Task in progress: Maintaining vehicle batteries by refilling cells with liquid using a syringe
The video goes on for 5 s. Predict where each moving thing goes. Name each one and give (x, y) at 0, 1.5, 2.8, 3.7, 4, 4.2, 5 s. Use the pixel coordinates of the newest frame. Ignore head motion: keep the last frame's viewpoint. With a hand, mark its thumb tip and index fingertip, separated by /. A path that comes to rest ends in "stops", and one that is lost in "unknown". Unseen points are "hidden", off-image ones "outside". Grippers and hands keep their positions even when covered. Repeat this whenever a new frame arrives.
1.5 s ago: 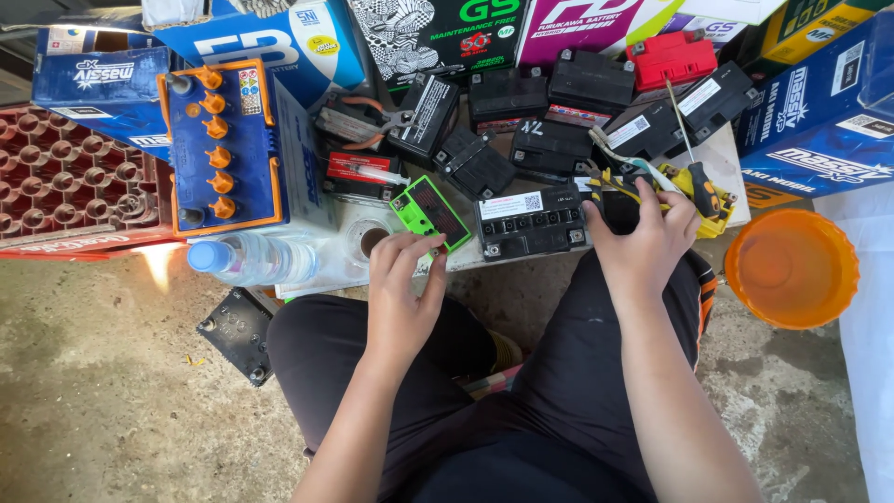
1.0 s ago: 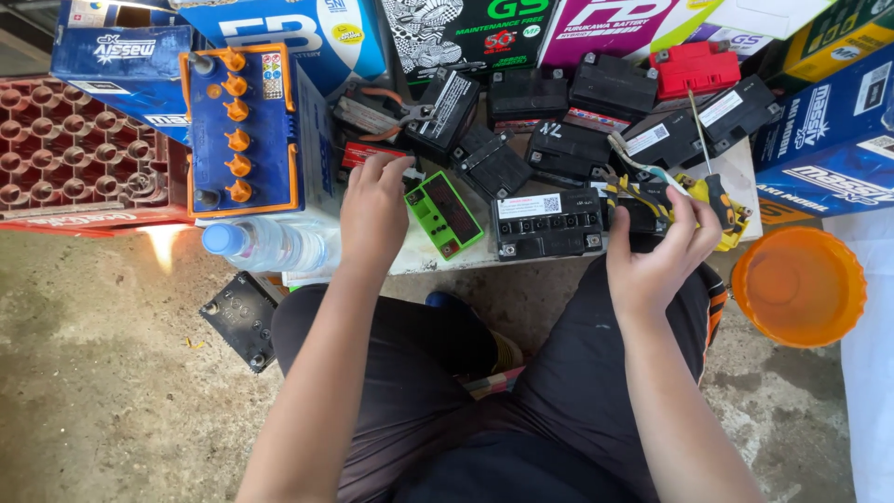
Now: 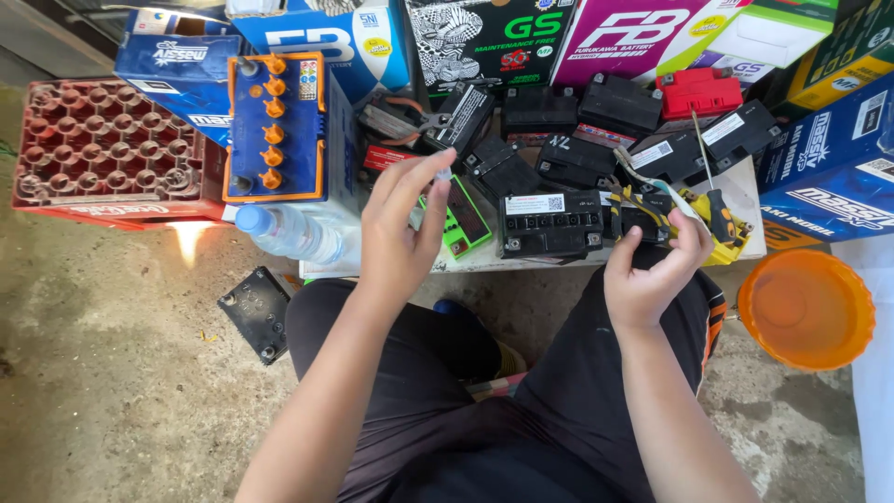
black motorcycle battery with white QR label and open cells: (550, 225) (550, 225) (529, 291) (514, 303) (523, 296) (529, 297) (518, 243)
clear plastic syringe: (443, 176) (620, 262) hidden (574, 308) (579, 289) (589, 276) (593, 265)
left hand: (442, 182)/(455, 150) (458, 187)/(468, 193) (503, 319)/(463, 217) (495, 340)/(497, 266) (506, 337)/(490, 232) (509, 303)/(487, 220) (491, 213)/(498, 211)
right hand: (638, 226)/(673, 207) (617, 214)/(601, 212) (545, 308)/(574, 214) (534, 342)/(539, 272) (533, 328)/(548, 245) (540, 299)/(558, 230) (563, 258)/(590, 202)

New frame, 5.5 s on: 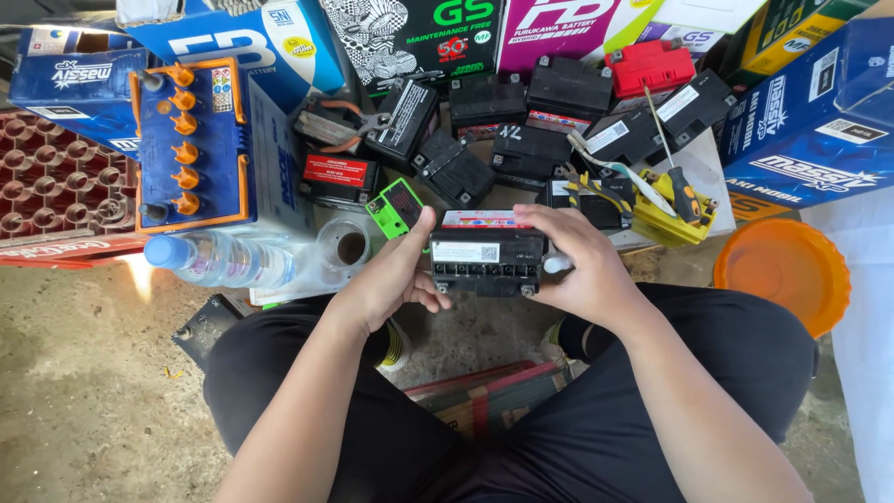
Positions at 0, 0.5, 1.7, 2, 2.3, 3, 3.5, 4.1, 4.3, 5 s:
black motorcycle battery with white QR label and open cells: (487, 253) (503, 227) (513, 225) (513, 222) (513, 222) (540, 208) stops
clear plastic syringe: (557, 263) (572, 236) (584, 226) (586, 226) (581, 227) (710, 179) (654, 137) (644, 151) (641, 149) (608, 165)
left hand: (430, 209)/(452, 252) (437, 198)/(447, 227) (490, 271)/(466, 175) (466, 274)/(457, 173) (468, 266)/(467, 185) (483, 249)/(471, 156) (546, 128)/(574, 112) (550, 139)/(573, 124) (555, 135)/(578, 119) (584, 187)/(613, 169)
right hand: (514, 281)/(515, 217) (522, 273)/(534, 197) (541, 265)/(549, 187) (544, 263)/(551, 182) (544, 260)/(551, 180) (741, 179)/(725, 138) (691, 122)/(648, 107) (668, 145)/(641, 134) (665, 143)/(635, 131) (607, 159)/(589, 137)

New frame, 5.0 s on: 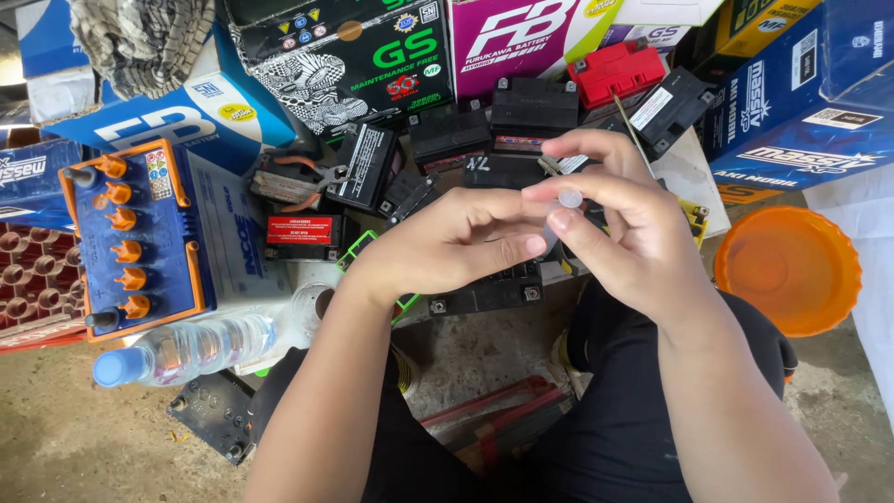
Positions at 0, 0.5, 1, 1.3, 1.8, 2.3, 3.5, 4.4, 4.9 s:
clear plastic syringe: (556, 224) (550, 206) (549, 218) (552, 251) (555, 278) (547, 271) (544, 243) (540, 242) (537, 249)
left hand: (534, 250)/(562, 225) (541, 244)/(565, 220) (540, 250)/(568, 218) (538, 277)/(562, 253) (552, 297)/(566, 271) (543, 293)/(543, 253) (526, 262)/(555, 239) (531, 266)/(548, 257) (532, 273)/(558, 261)
right hand: (554, 217)/(532, 196) (557, 210)/(543, 187) (552, 232)/(551, 211) (554, 262)/(546, 243) (557, 291)/(550, 263) (556, 285)/(553, 262) (549, 258)/(544, 230) (545, 255)/(534, 234) (539, 256)/(546, 240)

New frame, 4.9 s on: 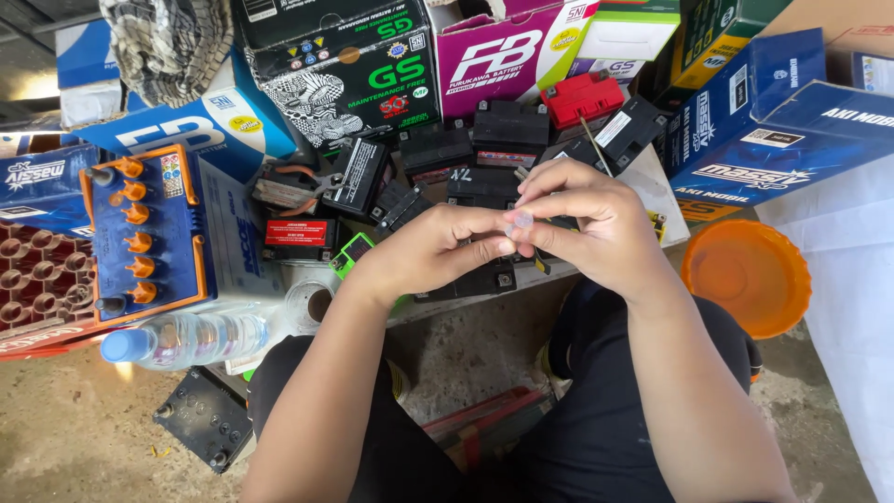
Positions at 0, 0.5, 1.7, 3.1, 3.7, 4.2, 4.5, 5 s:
clear plastic syringe: (514, 226) (511, 221) (515, 216) (517, 210) stops
right hand: (516, 233)/(522, 219) (509, 222)/(517, 208) (510, 207)/(522, 191) (517, 197)/(525, 179) (517, 193)/(531, 174) (517, 186)/(530, 170) stops

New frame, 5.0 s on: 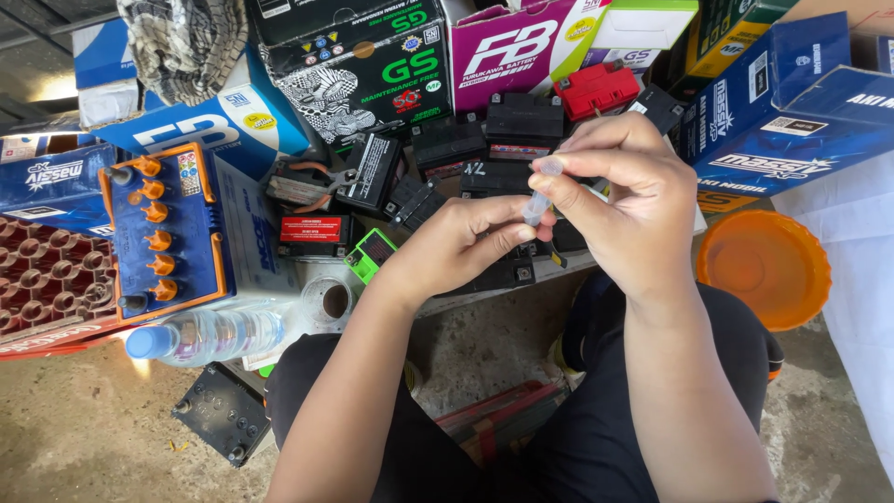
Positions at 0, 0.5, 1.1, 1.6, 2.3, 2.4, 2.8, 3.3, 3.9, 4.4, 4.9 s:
right hand: (536, 182)/(552, 168) (535, 181)/(552, 164) (534, 178)/(551, 164) (536, 173)/(551, 155) (538, 167)/(556, 149) stops

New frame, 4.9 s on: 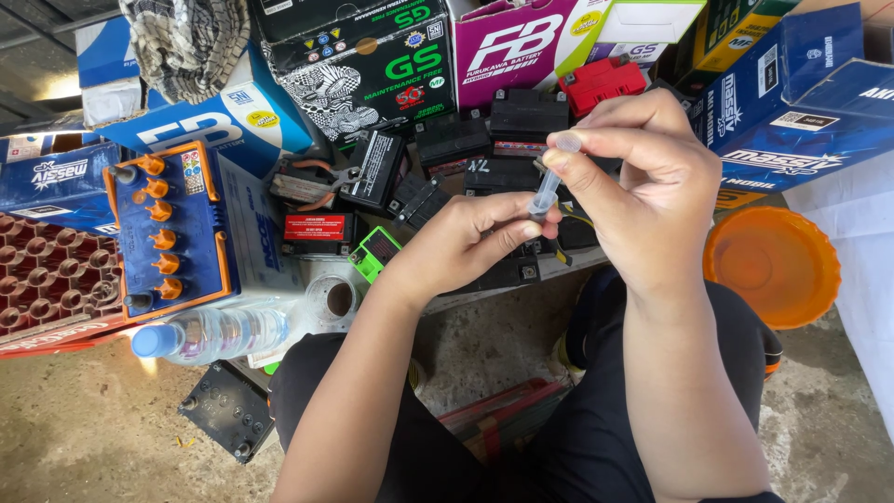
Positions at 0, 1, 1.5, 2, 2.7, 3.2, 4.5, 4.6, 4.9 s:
clear plastic syringe: (545, 197) (551, 192) (635, 188) (425, 376) (368, 409) (372, 393) (357, 368) stops
left hand: (534, 233)/(555, 216) (533, 234)/(557, 203) (443, 278)/(453, 281) (368, 372)/(397, 325) (341, 392)/(373, 376) (342, 376)/(368, 360) (344, 354)/(369, 342) (343, 354)/(369, 343) (342, 353)/(362, 349)
right hand: (546, 161)/(566, 142) (555, 165)/(556, 126) (728, 175)/(777, 139) (469, 424)/(485, 414) (402, 497)/(353, 405) (409, 475)/(364, 389) (355, 438)/(341, 363) (354, 437)/(342, 363) (351, 436)/(343, 353)

